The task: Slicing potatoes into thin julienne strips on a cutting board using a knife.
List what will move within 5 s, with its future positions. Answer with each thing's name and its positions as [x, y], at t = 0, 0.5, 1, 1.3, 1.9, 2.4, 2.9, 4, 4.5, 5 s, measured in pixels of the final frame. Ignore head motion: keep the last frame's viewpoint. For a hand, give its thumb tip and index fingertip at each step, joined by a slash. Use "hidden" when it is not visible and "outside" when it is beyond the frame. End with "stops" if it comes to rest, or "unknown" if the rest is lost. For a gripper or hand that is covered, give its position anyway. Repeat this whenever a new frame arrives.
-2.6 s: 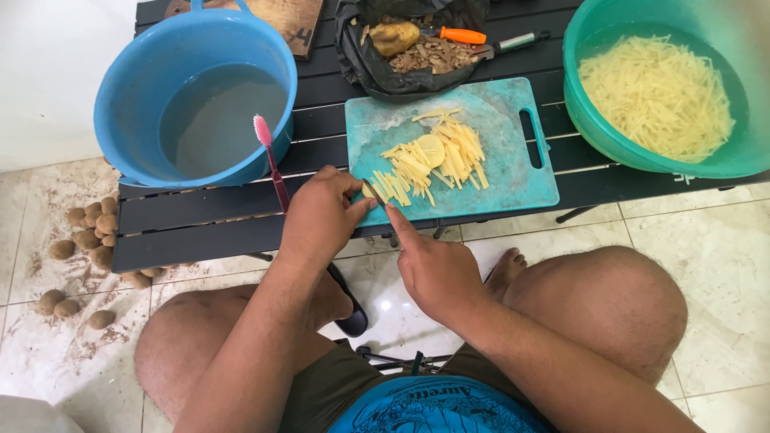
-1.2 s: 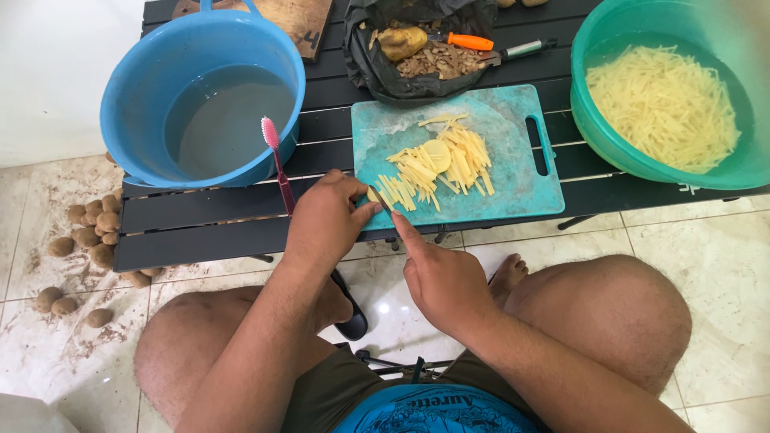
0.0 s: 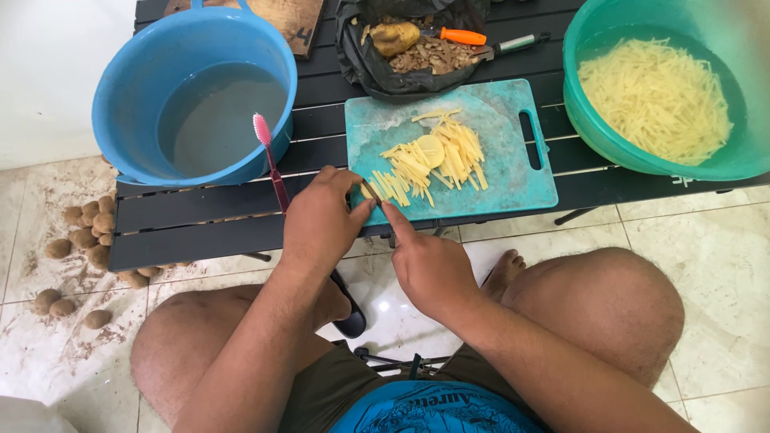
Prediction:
left hand: [368, 206]/[359, 184] [366, 206]/[361, 191] [364, 205]/[357, 190] [362, 207]/[356, 191] [366, 206]/[359, 193] [364, 206]/[360, 195] [362, 205]/[368, 195] [358, 205]/[356, 201] [355, 206]/[353, 205] [363, 204]/[355, 192]
right hand: [405, 249]/[388, 204] [417, 249]/[396, 204] [412, 252]/[391, 208] [408, 252]/[388, 207] [411, 243]/[387, 203] [414, 255]/[392, 215] [421, 248]/[399, 211] [419, 252]/[400, 213] stops

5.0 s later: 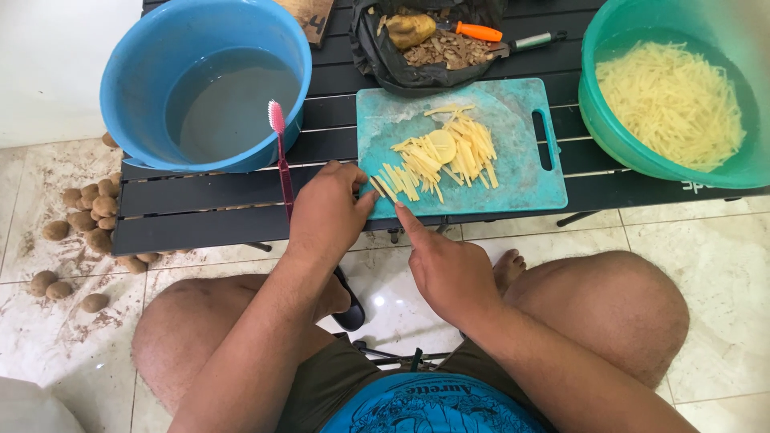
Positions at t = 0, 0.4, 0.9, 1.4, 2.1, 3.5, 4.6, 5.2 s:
small knife with orange handle: [389, 196] [389, 199] [387, 198] [384, 193] [399, 193] [428, 210] [422, 213] [398, 206]
round potato slice: [442, 146] [442, 146] [442, 146] [442, 146] [442, 146] [449, 144] [449, 131] [423, 112]
left hand: [370, 200]/[363, 188] [367, 197]/[366, 187] [365, 193]/[367, 189] [364, 194]/[366, 192] [373, 198]/[370, 197] [449, 145]/[447, 121] [431, 133]/[433, 130] [411, 110]/[408, 110]
right hand: [421, 250]/[398, 206] [419, 253]/[396, 208] [419, 251]/[394, 207] [411, 243]/[390, 202] [426, 228]/[410, 197] [439, 233]/[434, 206] [433, 238]/[428, 212] [430, 256]/[411, 210]

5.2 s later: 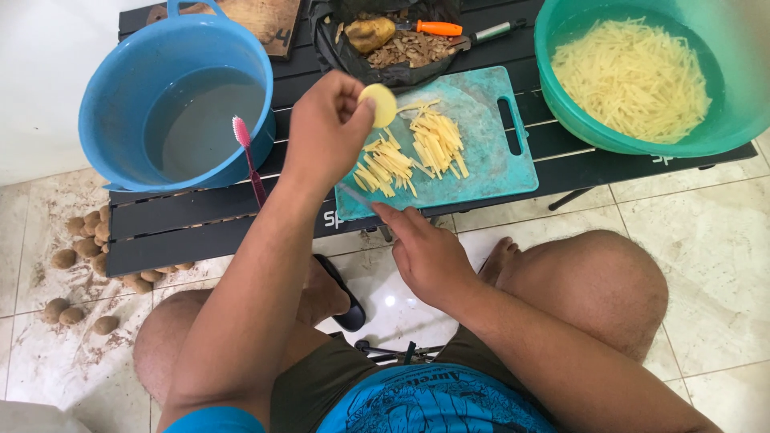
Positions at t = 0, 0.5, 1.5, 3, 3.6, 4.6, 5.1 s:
small knife with orange handle: [366, 201] [379, 176] [383, 190] [375, 188] [382, 187] [373, 178] [379, 187]
round potato slice: [378, 106] [349, 182] [355, 184] stops
bunch of julienned potato strips: [385, 165] [388, 154] [402, 146] stops
left hand: [366, 106]/[364, 106] [345, 182]/[342, 178] [364, 208]/[347, 173] [371, 199]/[348, 177] stops
right hand: [403, 247]/[378, 203] [410, 227]/[389, 185] [415, 239]/[392, 197] [396, 237]/[382, 193] [409, 244]/[393, 197] [400, 235]/[384, 186] [406, 246]/[391, 198]

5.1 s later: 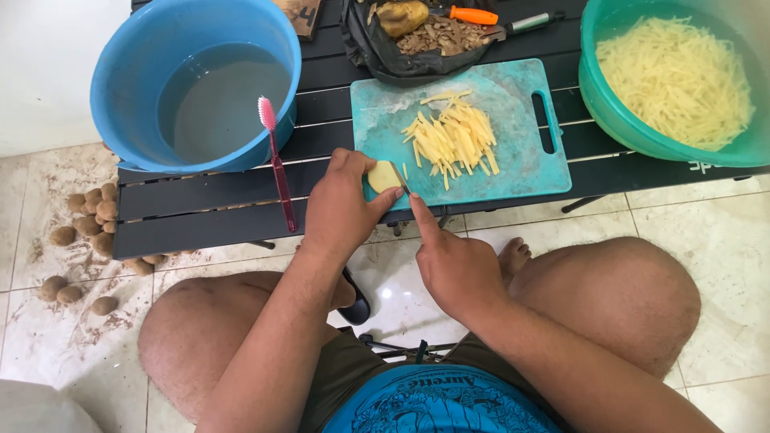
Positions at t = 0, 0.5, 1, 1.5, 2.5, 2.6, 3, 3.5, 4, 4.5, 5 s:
small knife with orange handle: [404, 185] [402, 173] [400, 185] [398, 184] [399, 187] [400, 186] [399, 186] [396, 172] [395, 187] [389, 177] [392, 186]
right hand: [430, 248]/[416, 197] [420, 233]/[410, 181] [423, 244]/[408, 193] [424, 246]/[408, 195] [421, 249]/[410, 197] [422, 247]/[410, 196] [424, 249]/[408, 198] [414, 232]/[404, 181] [420, 246]/[404, 197] [416, 237]/[399, 186] [414, 246]/[398, 197]

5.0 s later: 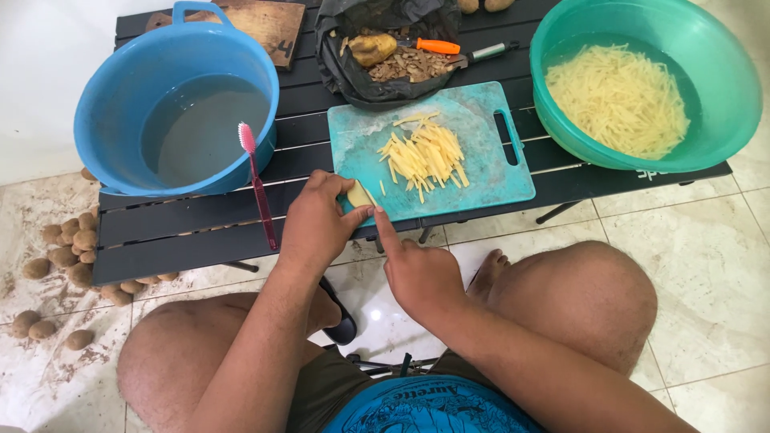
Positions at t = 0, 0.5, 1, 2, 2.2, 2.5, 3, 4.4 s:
small knife with orange handle: [372, 201] [368, 194] [370, 204] [385, 209] [386, 207] [390, 206] [388, 206] [373, 206]
left hand: [368, 211]/[349, 186] [366, 216]/[350, 188] [367, 216]/[349, 189] [380, 218]/[372, 185] [372, 213]/[379, 194] [369, 211]/[377, 181] [370, 221]/[358, 187] [368, 214]/[354, 187]
right hand: [395, 257]/[378, 211] [395, 251]/[377, 203] [393, 259]/[377, 212] [408, 235]/[397, 206] [408, 236]/[397, 207] [412, 235]/[401, 204] [412, 244]/[396, 208] [400, 260]/[380, 215]

